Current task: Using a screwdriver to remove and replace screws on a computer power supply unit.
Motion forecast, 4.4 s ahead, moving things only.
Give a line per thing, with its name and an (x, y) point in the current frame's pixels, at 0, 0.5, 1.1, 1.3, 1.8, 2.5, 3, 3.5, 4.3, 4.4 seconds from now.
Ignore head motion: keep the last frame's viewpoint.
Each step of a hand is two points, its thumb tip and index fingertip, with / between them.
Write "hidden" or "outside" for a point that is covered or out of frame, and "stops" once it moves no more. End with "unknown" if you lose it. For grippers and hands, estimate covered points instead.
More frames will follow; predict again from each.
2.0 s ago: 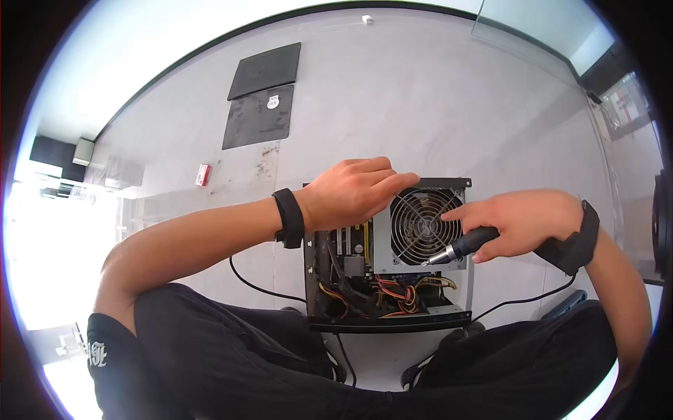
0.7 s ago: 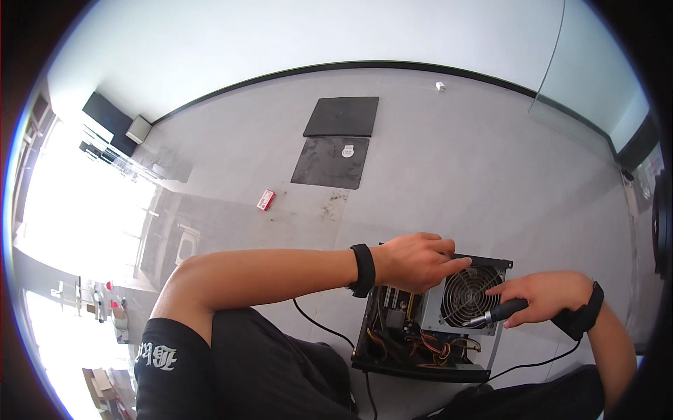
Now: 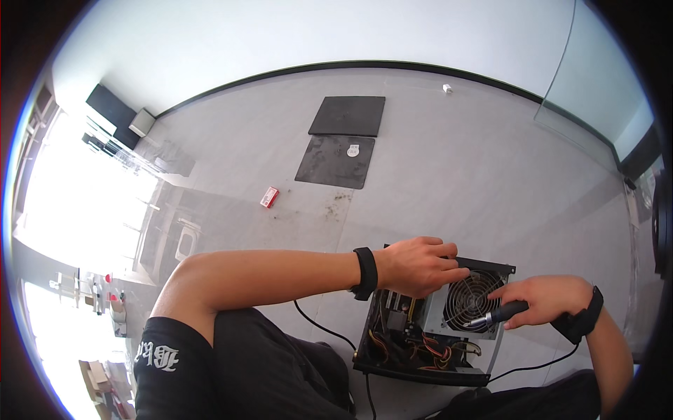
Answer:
dark blue-handled screwdriver: (500, 314) (499, 312) (500, 310) (500, 310) (503, 293) (492, 264) (486, 265) (485, 262) stops
left hand: (441, 280)/(464, 272) (432, 281)/(467, 276) (426, 263)/(471, 256) (425, 263)/(469, 257) (428, 266)/(469, 261) (431, 260)/(457, 254) (436, 261)/(450, 253) (442, 258)/(456, 251) (449, 251)/(464, 249) (448, 250)/(463, 248)
right hand: (505, 328)/(507, 317) (506, 328)/(507, 313) (513, 325)/(518, 308) (513, 325)/(518, 309) (513, 311)/(519, 296) (503, 278)/(505, 256) (497, 278)/(499, 258) (494, 274)/(499, 260) stops

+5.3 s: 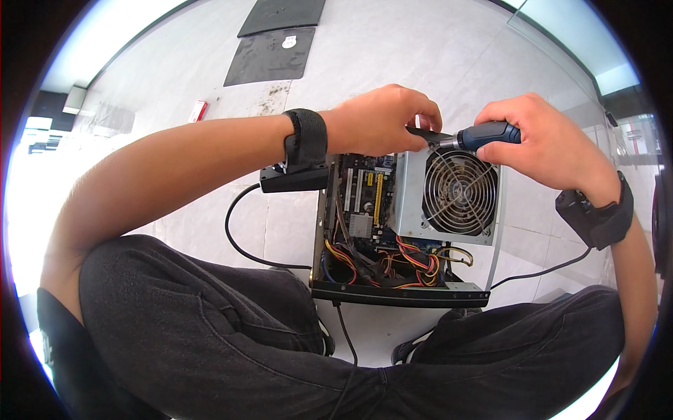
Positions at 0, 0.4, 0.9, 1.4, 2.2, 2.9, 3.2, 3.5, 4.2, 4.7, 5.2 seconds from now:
dark blue-handled screwdriver: (476, 136) (474, 138) (473, 117) (471, 115) (457, 113) (467, 115) (468, 109) (464, 111) (464, 118) (462, 114) (463, 111)
left hand: (422, 144)/(431, 131) (428, 148)/(439, 131) (456, 146)/(461, 115) (474, 148)/(463, 120) (486, 136)/(477, 107) (490, 139)/(484, 99) (493, 135)/(489, 102) (492, 127)/(483, 91) (491, 127)/(484, 102) (474, 131)/(470, 100) (479, 136)/(469, 96)
right hand: (490, 153)/(493, 140) (488, 154)/(490, 139) (478, 124)/(480, 104) (468, 111)/(488, 103) (476, 106)/(488, 90) (467, 92)/(476, 94) (465, 112)/(487, 96) (457, 94)/(478, 91) (464, 97)/(482, 90) (467, 100)/(484, 96) (461, 91)/(491, 85)

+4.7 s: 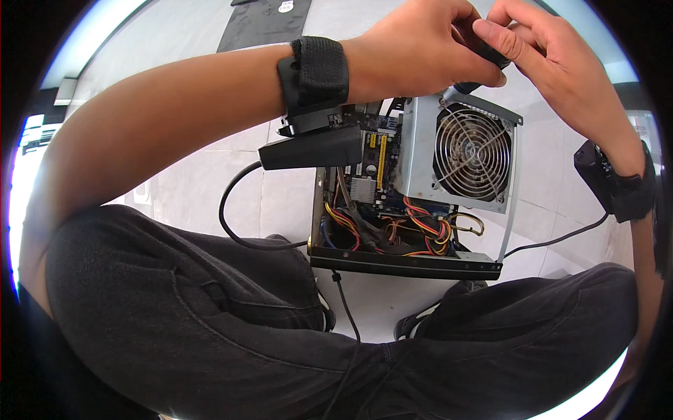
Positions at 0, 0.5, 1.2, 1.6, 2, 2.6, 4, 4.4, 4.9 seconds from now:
dark blue-handled screwdriver: (478, 65) (478, 63) (490, 75) (476, 64) (470, 65) (481, 74) (474, 71) stops
left hand: (493, 80)/(485, 53) (499, 86)/(483, 50) (513, 101)/(501, 69) (504, 93)/(496, 60) (505, 85)/(497, 64) (511, 83)/(503, 50) (497, 84)/(489, 52) (485, 83)/(491, 58) (486, 97)/(488, 56)
right hand: (484, 48)/(501, 49) (476, 42)/(507, 42) (479, 39)/(497, 38) (480, 53)/(505, 53) (474, 56)/(508, 59) (487, 68)/(517, 62) (474, 52)/(503, 52) (486, 66)/(508, 63) (477, 67)/(513, 76)

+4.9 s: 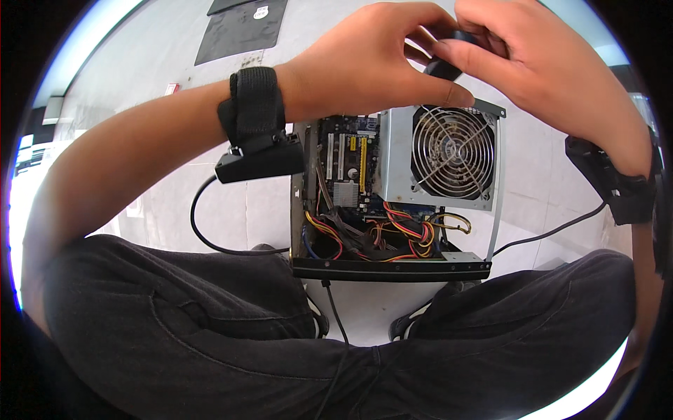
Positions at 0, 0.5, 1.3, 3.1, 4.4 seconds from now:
left hand: (461, 93)/(462, 48) (469, 89)/(467, 42) (453, 79)/(449, 40) (460, 93)/(454, 43) (460, 84)/(457, 51)
right hand: (447, 61)/(490, 68) (445, 56)/(475, 54) (449, 42)/(476, 36) (430, 52)/(470, 42) (456, 58)/(489, 55)

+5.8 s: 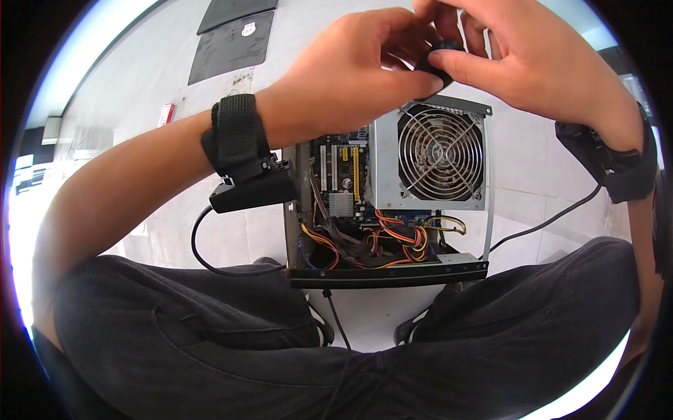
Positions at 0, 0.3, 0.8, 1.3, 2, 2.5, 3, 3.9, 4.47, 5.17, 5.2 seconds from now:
dark blue-handled screwdriver: (432, 76) (428, 73) (422, 70) (423, 64) (431, 77) (428, 69) (427, 59) (421, 64) (425, 73) stops
left hand: (446, 87)/(449, 45) (429, 85)/(431, 59) (422, 83)/(423, 51) (425, 85)/(429, 58) (422, 91)/(433, 60) (421, 76)/(436, 44) (420, 70)/(433, 37) (416, 75)/(429, 41) (427, 93)/(434, 55) (433, 84)/(430, 54) (435, 84)/(431, 51)
right hand: (433, 56)/(456, 51) (450, 93)/(440, 59) (453, 77)/(476, 62) (439, 66)/(463, 53) (448, 73)/(492, 78) (471, 153)/(441, 112) (444, 147)/(446, 123) (446, 100)/(451, 84) (420, 62)/(449, 50) (428, 75)/(445, 49) (427, 71)/(448, 48)

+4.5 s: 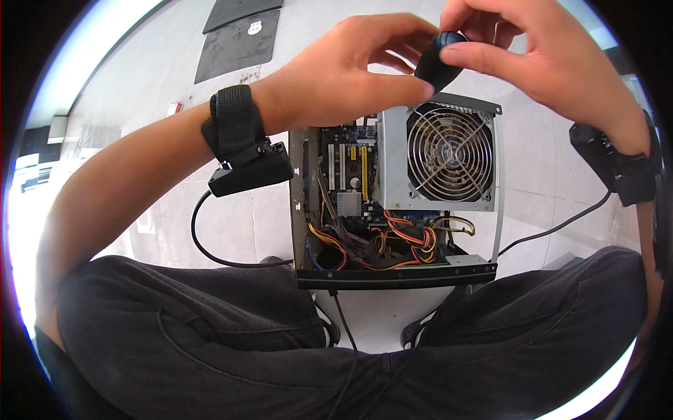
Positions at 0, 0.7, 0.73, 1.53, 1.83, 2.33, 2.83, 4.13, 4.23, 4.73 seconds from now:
left hand: (436, 91)/(444, 52) (443, 81)/(439, 51) (445, 82)/(440, 49) (457, 97)/(459, 42) (446, 92)/(450, 62) (430, 81)/(435, 60) (453, 87)/(444, 46) (457, 89)/(445, 53) (451, 85)/(441, 54) (445, 80)/(447, 59)
right hand: (430, 59)/(459, 47) (438, 73)/(455, 46) (437, 68)/(458, 45) (436, 71)/(473, 58) (428, 85)/(470, 55) (439, 80)/(479, 56) (423, 68)/(486, 64) (426, 59)/(491, 61) (434, 56)/(489, 55) (449, 70)/(476, 56)

